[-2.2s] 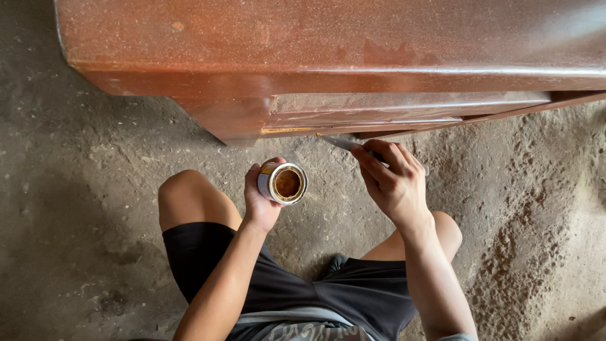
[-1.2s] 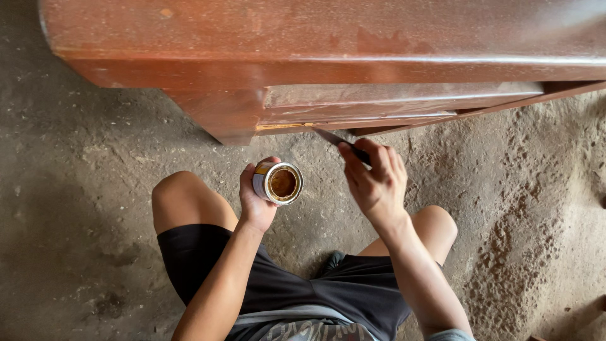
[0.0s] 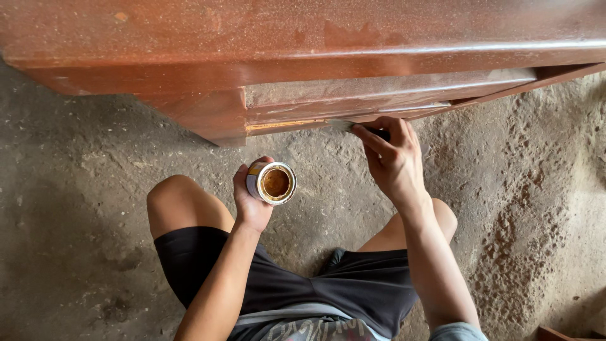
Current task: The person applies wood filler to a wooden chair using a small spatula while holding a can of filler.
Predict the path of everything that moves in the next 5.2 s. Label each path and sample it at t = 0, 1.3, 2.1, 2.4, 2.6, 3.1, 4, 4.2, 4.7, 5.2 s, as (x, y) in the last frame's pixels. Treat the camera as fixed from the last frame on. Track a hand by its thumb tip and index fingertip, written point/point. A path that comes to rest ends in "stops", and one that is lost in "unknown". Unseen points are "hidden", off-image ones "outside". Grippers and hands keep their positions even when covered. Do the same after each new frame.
small open can of wood filler: (272, 182) (270, 181) (267, 182) (265, 184) (268, 183) (256, 185) (241, 182) (241, 178) (246, 187) (296, 200)
small metal spatula with dark handle: (367, 130) (384, 144) (301, 145) (380, 135) (355, 137) (385, 143) (299, 147) (288, 158) (370, 161) (380, 174)
left hand: (242, 164)/(269, 161) (240, 165)/(267, 162) (236, 167)/(262, 163) (234, 169)/(261, 165) (236, 168)/(262, 165) (224, 171)/(253, 163) (214, 175)/(244, 173) (215, 171)/(245, 172) (224, 173)/(258, 177) (277, 169)/(315, 178)
right hand: (366, 141)/(354, 128) (373, 149)/(357, 131) (304, 156)/(280, 136) (383, 139)/(355, 125) (346, 145)/(327, 132) (384, 144)/(376, 133) (295, 154)/(297, 148) (290, 162)/(290, 160) (369, 171)/(370, 158) (377, 177)/(369, 171)

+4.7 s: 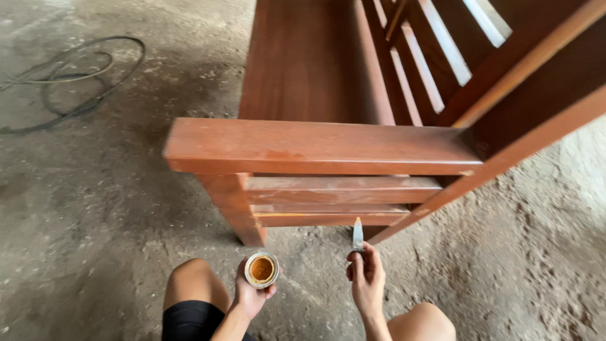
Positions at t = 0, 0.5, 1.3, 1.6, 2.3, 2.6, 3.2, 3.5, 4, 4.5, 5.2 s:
small open can of wood filler: (261, 270) (295, 277) (484, 267) (375, 201) (244, 70) (299, 63) (335, 64) (328, 62) (330, 57) (334, 54) (342, 56)
small metal spatula with dark handle: (357, 248) (366, 258) (533, 305) (566, 100) (448, 89) (495, 96) (493, 85) (488, 100) (492, 100) (486, 103) (469, 97)
left hand: (246, 257)/(271, 261) (281, 251)/(310, 259) (391, 168)/(492, 216) (306, 123)/(382, 165) (239, 48)/(270, 74) (296, 40)/(321, 68) (334, 48)/(355, 75) (329, 45)/(348, 73) (333, 42)/(350, 68) (339, 39)/(355, 67) (346, 40)/(362, 68)
right hand: (357, 256)/(357, 245) (363, 261)/(357, 256) (544, 322)/(527, 307) (570, 109)/(567, 87) (448, 100)/(454, 83) (496, 111)/(503, 87) (484, 92)/(489, 73) (481, 111)/(486, 91) (485, 114)/(498, 92) (476, 113)/(487, 92) (460, 105)/(471, 94)

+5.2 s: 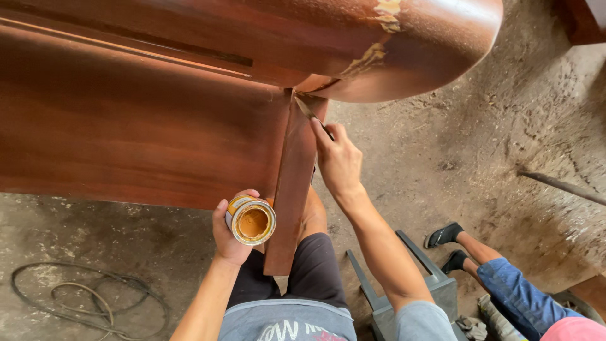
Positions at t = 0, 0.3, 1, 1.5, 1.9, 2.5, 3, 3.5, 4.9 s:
small metal spatula with dark handle: (316, 122) (331, 115) (340, 122) (349, 117) (344, 126) (351, 113) (349, 125) (338, 118) (351, 122)
right hand: (320, 137)/(315, 121) (337, 129)/(329, 112) (347, 135)/(340, 118) (353, 132)/(343, 117) (350, 141)/(341, 125) (362, 123)/(349, 110) (354, 141)/(349, 127) (346, 132)/(337, 116) (352, 131)/(353, 119)

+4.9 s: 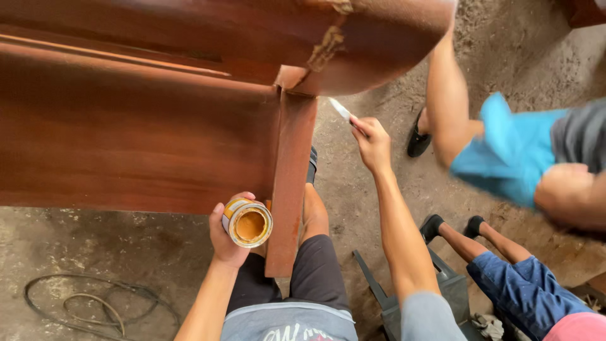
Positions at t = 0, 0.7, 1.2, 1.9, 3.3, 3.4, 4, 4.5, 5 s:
small open can of wood filler: (247, 224) (238, 230) (238, 228) (228, 229) outside outside outside (470, 303) (547, 205)
small metal spatula with dark handle: (351, 120) (335, 121) (312, 151) (291, 142) outside outside outside (578, 334) outside
left hand: (219, 204)/(250, 198) (209, 214)/(240, 205) (210, 211)/(242, 203) (199, 213)/(231, 204) outside outside outside (448, 283)/(475, 293) (522, 170)/(552, 196)
right hand: (354, 130)/(353, 117) (345, 134)/(333, 120) (305, 163)/(315, 144) (282, 157)/(294, 135) outside outside outside outside/(573, 334) outside

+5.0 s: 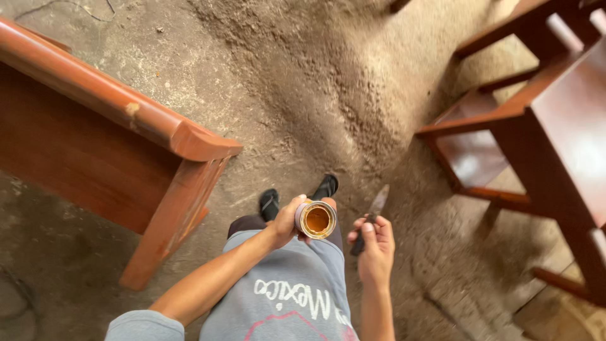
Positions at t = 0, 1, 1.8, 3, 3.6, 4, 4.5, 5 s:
small open can of wood filler: (315, 220) (352, 37) (295, 41) outside (252, 5) (244, 12) (264, 41) (258, 56)
small metal spatula with dark handle: (369, 220) (368, 1) outside outside outside outside outside (166, 24)
left hand: (302, 195)/(319, 214) (326, 44)/(343, 33) (279, 68)/(278, 45) (274, 5)/outside (256, 37)/(242, 28) (254, 41)/(237, 32) (240, 27)/(242, 46) (276, 73)/(251, 73)
right hand: (368, 224)/(368, 218) (379, 28)/outside outside outside outside outside outside (171, 24)/(168, 25)

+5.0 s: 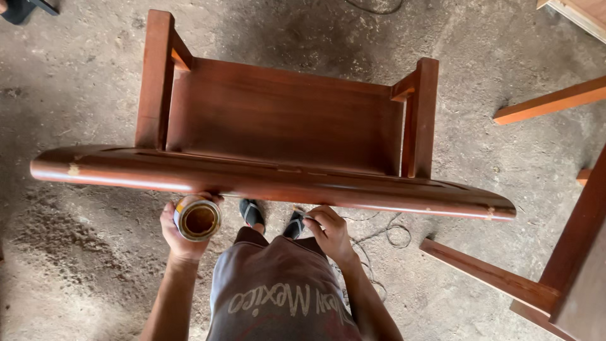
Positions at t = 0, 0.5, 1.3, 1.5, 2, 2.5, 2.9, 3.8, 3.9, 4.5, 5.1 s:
small open can of wood filler: (197, 218) (217, 227) (191, 165) (179, 109) (196, 9) (203, 47) (190, 50) (168, 48) (165, 51) (167, 58) (177, 59)
small metal spatula with dark handle: (310, 218) (335, 219) (341, 149) (332, 104) (314, 78) (291, 61) (333, 84) (315, 84) (321, 86) stops
left hand: (165, 204)/(204, 196) (191, 206)/(226, 199) (161, 140)/(206, 138) (136, 90)/(188, 86) (166, 9)/outside (151, 30)/(213, 14) (137, 35)/(188, 12) (117, 45)/(166, 6) (114, 46)/(166, 6) (117, 51)/(166, 21) (128, 48)/(176, 21)
right hand: (305, 220)/(308, 218) (329, 217)/(332, 224) (332, 148)/(334, 156) (322, 102)/(327, 111) (302, 78)/(318, 95) (279, 60)/(288, 72) (325, 89)/(323, 90) (319, 97)/(313, 80) (318, 97)/(314, 80) (321, 93)/(313, 78) (321, 88)/(310, 75)

